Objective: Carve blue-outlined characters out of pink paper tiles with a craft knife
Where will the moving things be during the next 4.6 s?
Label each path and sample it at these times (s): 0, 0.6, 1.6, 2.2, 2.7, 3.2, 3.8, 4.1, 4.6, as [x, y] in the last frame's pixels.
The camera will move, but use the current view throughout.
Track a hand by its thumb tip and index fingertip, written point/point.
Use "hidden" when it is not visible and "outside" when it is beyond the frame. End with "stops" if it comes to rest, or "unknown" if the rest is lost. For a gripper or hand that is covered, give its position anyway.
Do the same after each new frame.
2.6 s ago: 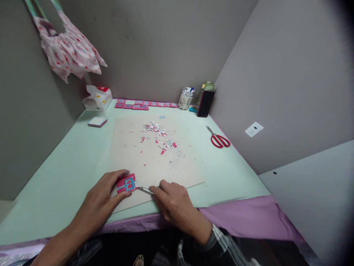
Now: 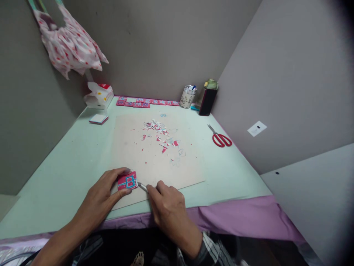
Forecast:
silver craft knife: [145, 188] [145, 186] [144, 183] [144, 184] [143, 183] [142, 181] [144, 181] [141, 185] [147, 179]
right hand: [154, 196]/[148, 191] [156, 195]/[149, 190] [155, 188]/[150, 186] [151, 187]/[146, 185] [152, 186]/[148, 185] [153, 180]/[150, 182] [151, 181]/[145, 180] [152, 188]/[146, 185] [156, 182]/[148, 181]

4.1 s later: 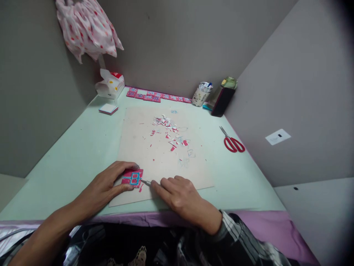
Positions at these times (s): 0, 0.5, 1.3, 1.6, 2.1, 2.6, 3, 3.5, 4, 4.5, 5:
pink paper tile with blue-outlined character: [133, 178] [132, 178] [136, 181] [138, 181] [136, 179] [137, 180] [123, 173] [99, 169] [133, 181] stops
silver craft knife: [148, 183] [156, 178] [160, 167] [158, 167] [162, 166] [162, 164] [166, 162] [147, 165] [155, 182] [151, 190] [158, 181]
left hand: [133, 182]/[136, 168] [135, 182]/[134, 166] [139, 185]/[138, 166] [142, 186]/[138, 166] [142, 184]/[130, 161] [140, 184]/[129, 160] [130, 175]/[117, 157] [104, 168]/[89, 154] [134, 185]/[134, 167] stops
right hand: [160, 188]/[153, 184] [165, 183]/[156, 180] [145, 180]/[146, 182] [151, 181]/[150, 185] [148, 179]/[149, 183] [147, 178]/[149, 183] [162, 167]/[156, 174] [150, 169]/[149, 174] [163, 188]/[155, 180] [161, 195]/[153, 190] [168, 186]/[159, 181]

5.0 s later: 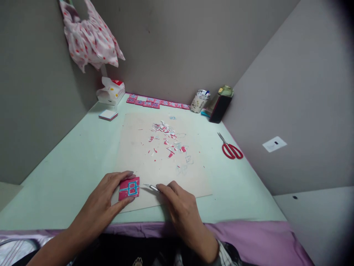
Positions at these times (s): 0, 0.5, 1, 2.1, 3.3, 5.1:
silver craft knife: [154, 188] [147, 197] [146, 196] [146, 196] [145, 194] [146, 192]
right hand: [164, 194]/[155, 188] [158, 201]/[149, 197] [158, 203]/[149, 197] [159, 205]/[148, 195] [163, 206]/[148, 194] [154, 198]/[151, 200]

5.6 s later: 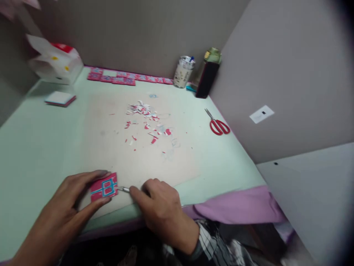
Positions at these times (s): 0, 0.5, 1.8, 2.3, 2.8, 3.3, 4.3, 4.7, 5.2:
pink paper tile with blue-outlined character: [105, 188] [104, 188] [102, 189] [103, 189] [99, 191] [100, 195] [106, 193] [105, 191] [105, 190]
silver craft knife: [126, 190] [124, 191] [124, 190] [133, 178] [140, 178] [120, 180] [112, 185] [144, 169] [130, 191]
left hand: [105, 192]/[103, 175] [107, 194]/[105, 173] [106, 194]/[105, 174] [106, 194]/[105, 174] [105, 195]/[93, 172] [103, 199]/[86, 173] [107, 197]/[94, 169] [109, 194]/[99, 168] [111, 194]/[103, 169]
right hand: [142, 193]/[132, 191] [143, 194]/[128, 188] [139, 193]/[129, 187] [141, 184]/[133, 182] [128, 188]/[126, 193] [120, 188]/[123, 199] [119, 193]/[119, 197] [141, 179]/[139, 183] [145, 194]/[135, 189]

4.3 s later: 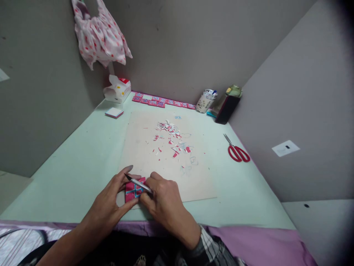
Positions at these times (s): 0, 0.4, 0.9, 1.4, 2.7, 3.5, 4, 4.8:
silver craft knife: [141, 185] [167, 178] [156, 193] [154, 192] [154, 191] [154, 190] [160, 185] [178, 188]
left hand: [136, 193]/[131, 168] [137, 192]/[134, 168] [139, 192]/[136, 170] [139, 191]/[136, 170] [138, 190]/[136, 171] [137, 191]/[136, 172] [138, 190]/[135, 172] [140, 198]/[138, 177]
right hand: [145, 193]/[144, 197] [163, 185]/[162, 189] [168, 199]/[159, 192] [166, 197]/[157, 192] [165, 195]/[156, 191] [165, 196]/[156, 189] [169, 189]/[161, 184] [188, 198]/[181, 197]

